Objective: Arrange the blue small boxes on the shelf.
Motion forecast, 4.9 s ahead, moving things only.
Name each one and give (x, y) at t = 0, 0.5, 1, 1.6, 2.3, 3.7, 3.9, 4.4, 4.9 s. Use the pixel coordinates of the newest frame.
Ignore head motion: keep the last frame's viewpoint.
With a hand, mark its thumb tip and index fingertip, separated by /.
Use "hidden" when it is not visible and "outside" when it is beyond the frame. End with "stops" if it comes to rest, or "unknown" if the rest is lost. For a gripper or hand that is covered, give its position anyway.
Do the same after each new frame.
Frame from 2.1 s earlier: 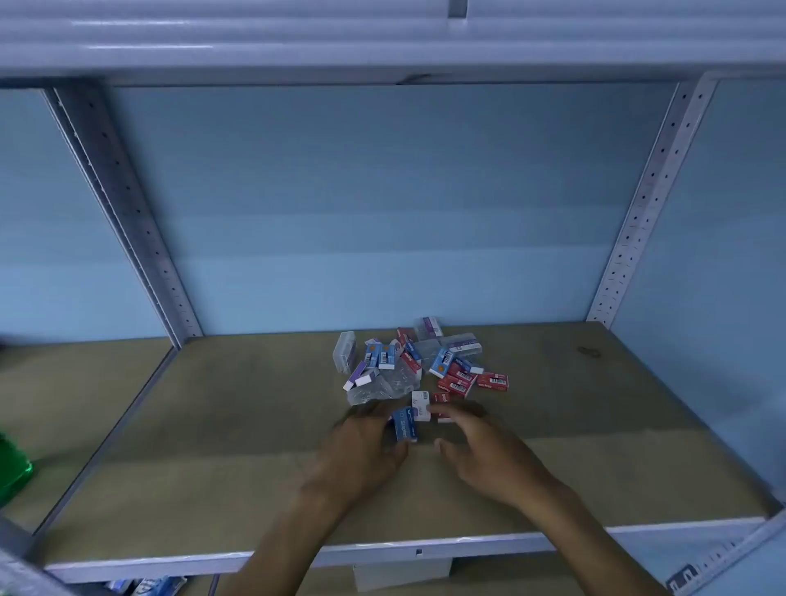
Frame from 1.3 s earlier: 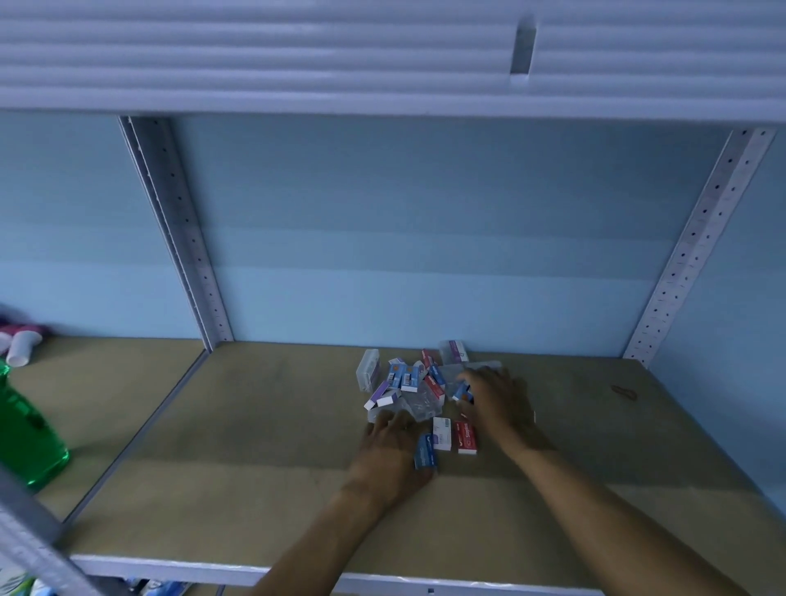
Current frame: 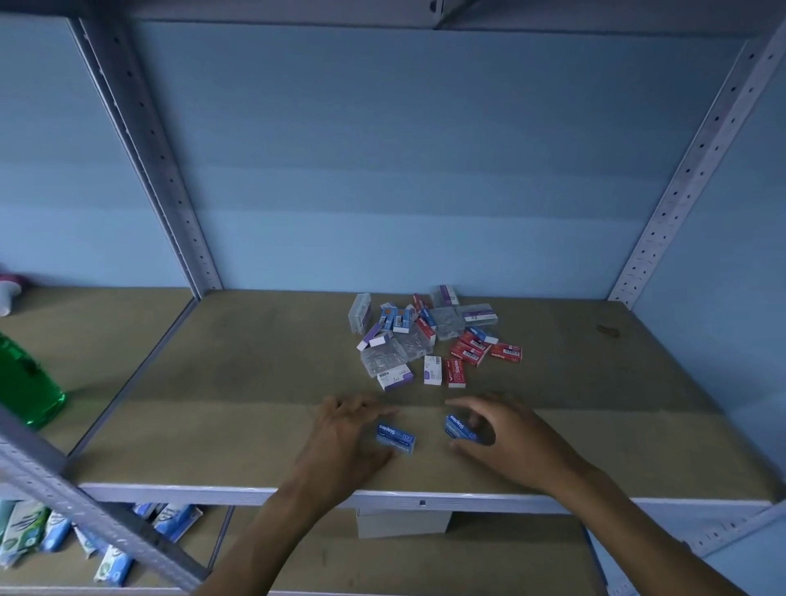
blue staple box: (395, 437) (472, 433) (553, 455) (596, 465) (583, 468) stops
blue staple box: (461, 429) (561, 415) (628, 456) (641, 463) hidden hidden hidden hidden hidden
red staple box: (456, 372) (456, 372) (456, 372) (456, 372) (461, 378) (465, 430) (465, 435) (473, 425) (462, 444)
red staple box: (506, 351) (506, 351) (506, 351) (506, 351) (500, 351) (524, 421) (523, 427) (523, 435) (519, 448)
left hand: (391, 448)/(395, 411) (480, 442)/(481, 426) (566, 465)/(561, 451) (588, 466)/(567, 440) (468, 401)/(463, 373) (476, 436)/(460, 412) (473, 447)/(463, 428) (487, 429)/(477, 413) (475, 446)/(470, 433)
right hand: (450, 442)/(445, 406) (564, 420)/(545, 402) (628, 457)/(613, 446) (650, 451)/(631, 437) (516, 374)/(503, 349) (527, 418)/(518, 409) (528, 423)/(517, 415) (528, 433)/(517, 425) (522, 444)/(507, 435)

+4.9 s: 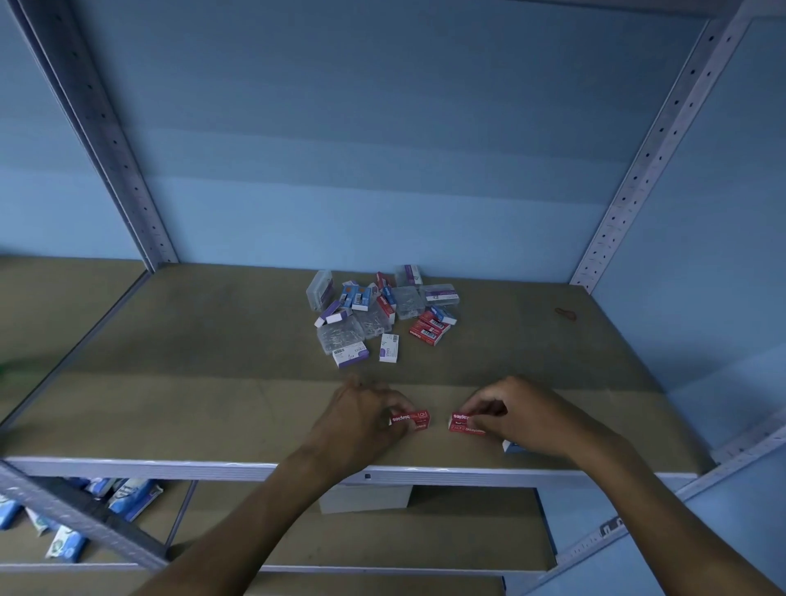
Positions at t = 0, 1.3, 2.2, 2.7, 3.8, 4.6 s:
red staple box: (410, 420) (418, 442) stops
red staple box: (467, 424) (475, 442) stops
red staple box: (425, 333) (430, 333) (422, 387) (422, 385) (421, 398) (422, 415)
red staple box: (434, 323) (434, 323) (467, 379) (465, 379) (467, 400) (469, 413)
left hand: (419, 421)/(418, 410) (434, 362)/(427, 325) (412, 404)/(409, 388) (422, 387)/(421, 366) (421, 389)/(416, 385) (420, 401)/(420, 393)
right hand: (468, 420)/(455, 412) (454, 346)/(438, 322) (466, 399)/(477, 389) (469, 384)/(464, 374) (474, 392)/(462, 388) (485, 400)/(470, 394)

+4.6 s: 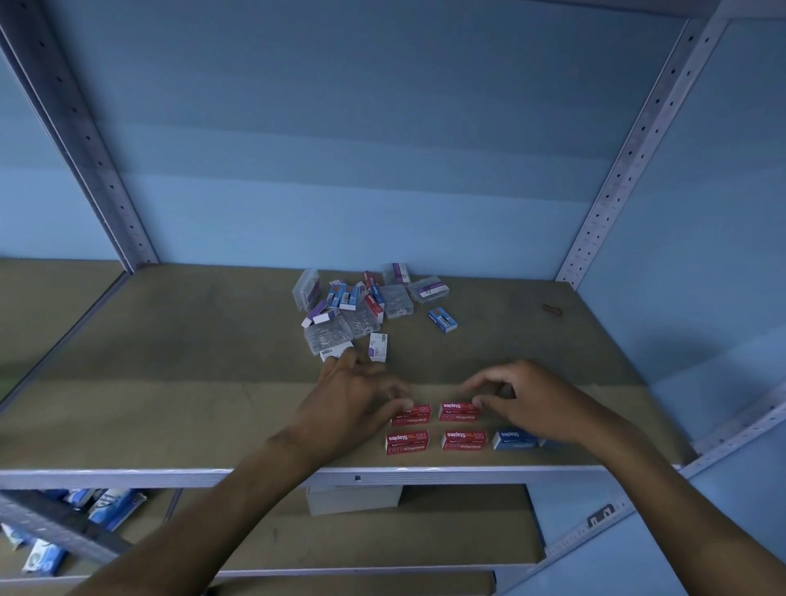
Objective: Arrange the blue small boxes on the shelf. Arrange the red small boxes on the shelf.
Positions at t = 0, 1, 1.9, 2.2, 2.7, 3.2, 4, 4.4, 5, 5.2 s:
purple and white small box: (335, 351) (335, 351) (337, 363) (337, 362) (329, 366) (331, 374) (328, 384) (342, 390) (333, 395) (330, 396)
purple and white small box: (378, 347) (378, 347) (379, 359) (380, 361) (385, 360) (388, 367) stops
left hand: (410, 401)/(410, 393) (360, 386)/(363, 369) (343, 380)/(336, 354) (341, 367)/(337, 345) (320, 354)/(325, 356) (325, 366)/(328, 368) (338, 392)/(332, 379) (343, 394)/(346, 368) (351, 374)/(347, 369) (316, 366)/(358, 375)
right hand: (474, 398)/(460, 393) (447, 389)/(436, 373) (411, 354)/(382, 346) (390, 354)/(370, 351) (392, 350)/(390, 358) (394, 360)/(389, 361) (395, 362)/(406, 367) (395, 362)/(399, 370) (395, 362)/(389, 365) (396, 360)/(399, 371)

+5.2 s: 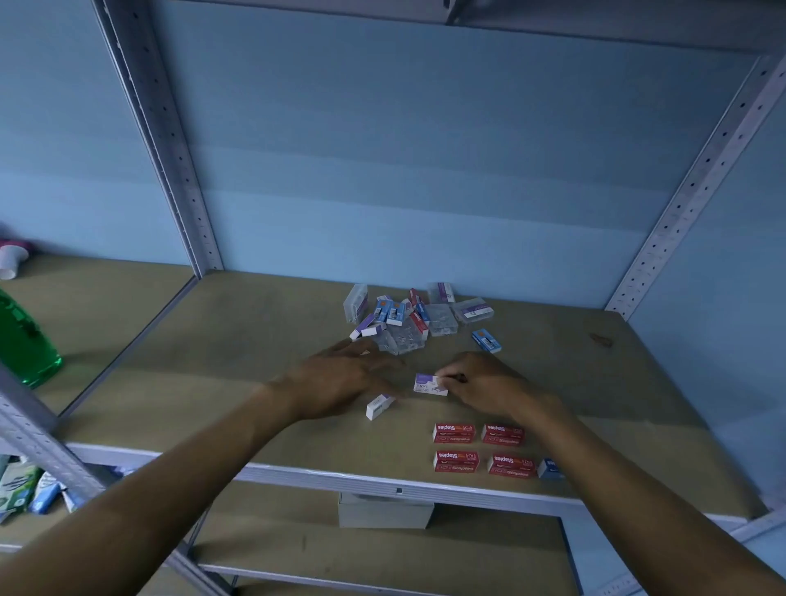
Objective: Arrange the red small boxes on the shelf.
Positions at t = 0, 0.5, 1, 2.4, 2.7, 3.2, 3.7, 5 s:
purple and white small box: (378, 407) (367, 403) (342, 432) (346, 450) stops
purple and white small box: (431, 385) (430, 384) (407, 431) (401, 457) stops
clear plastic case with purple label: (375, 346) (375, 346) (375, 346) (373, 351) (363, 372) (358, 376) (336, 386) (201, 422)
clear plastic case with purple label: (404, 338) (404, 338) (404, 338) (404, 341) (412, 362) (417, 366) (411, 384) (283, 430)
left hand: (367, 376)/(406, 388) (376, 409)/(374, 392) (344, 431)/(344, 417) (369, 379)/(371, 349) (358, 397)/(355, 371) (353, 389)/(359, 363) (334, 390)/(340, 372) (203, 420)/(226, 402)
right hand: (440, 378)/(443, 389) (433, 379)/(429, 378) (409, 428)/(406, 420) (412, 366)/(407, 340) (414, 379)/(425, 374) (413, 383)/(418, 356) (418, 376)/(413, 376) (270, 430)/(268, 414)

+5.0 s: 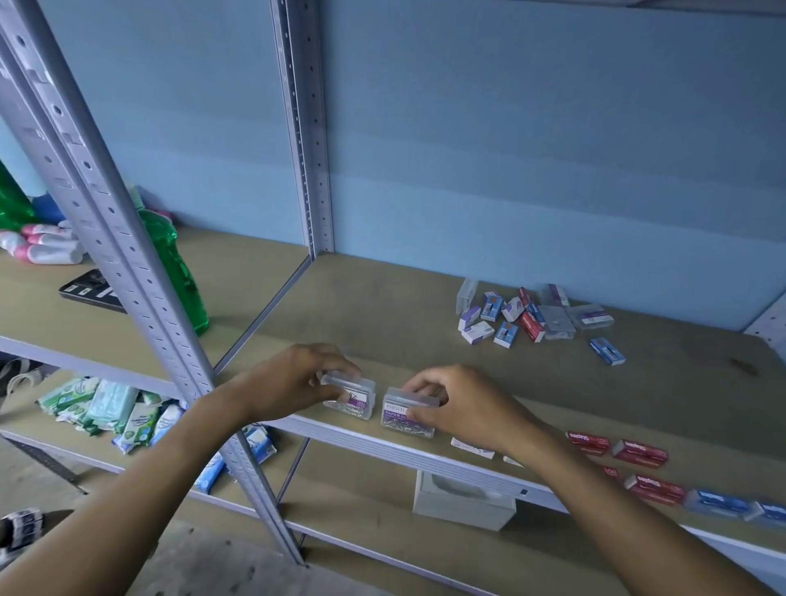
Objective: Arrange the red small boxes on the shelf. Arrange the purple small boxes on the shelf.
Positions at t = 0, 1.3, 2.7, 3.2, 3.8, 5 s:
clear plastic case with purple label: (348, 394) hidden (389, 383) stops
purple and white small box: (469, 318) hidden (456, 356) (458, 355) (470, 375) (475, 419)
purple and white small box: (478, 332) (479, 339) (519, 380) (513, 379) (524, 395) (520, 431)
left hand: (343, 392)/(363, 379) (466, 333)/(467, 327) (450, 345)/(441, 353) (462, 370)/(458, 349) (464, 371)/(469, 369) (479, 415)/(481, 406)
right hand: (409, 412)/(404, 396) (501, 370)/(470, 343) (543, 382)/(497, 366) (521, 376)/(516, 363) (542, 378)/(517, 390) (522, 431)/(515, 426)

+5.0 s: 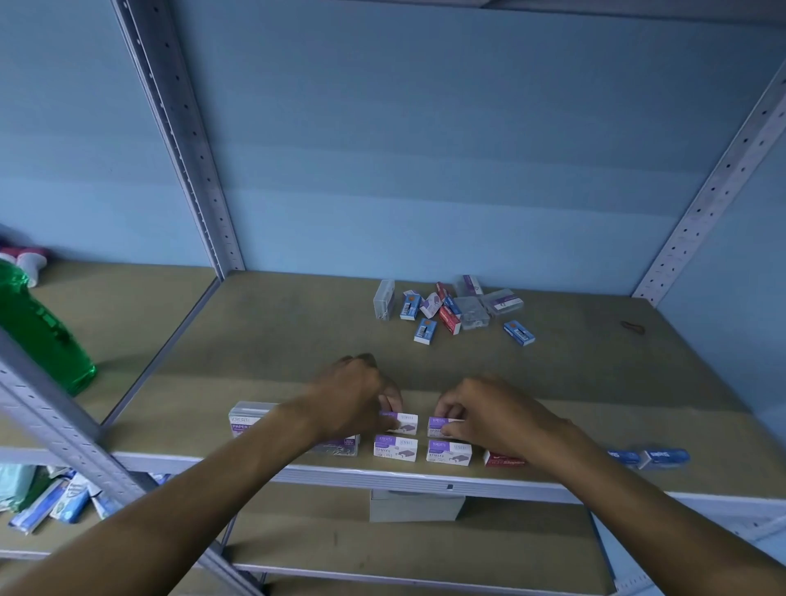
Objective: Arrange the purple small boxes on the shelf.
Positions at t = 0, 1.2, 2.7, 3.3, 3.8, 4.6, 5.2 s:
blue staple box: (425, 331) (430, 331) (428, 368) (432, 369) (433, 372) (432, 371) (495, 364)
blue staple box: (518, 332) (516, 328) (505, 368) (485, 372) (484, 378) (482, 378) (550, 375)
left hand: (399, 420)/(401, 409) (418, 342)/(430, 323) (432, 371)/(423, 358) (429, 366)/(431, 358) (430, 367)/(429, 356) (422, 375)/(426, 358) (488, 363)/(485, 357)
right hand: (441, 428)/(435, 423) (522, 355)/(519, 323) (508, 380)/(502, 365) (494, 369)/(484, 363) (492, 371)/(481, 362) (485, 377)/(476, 369) (550, 378)/(541, 368)

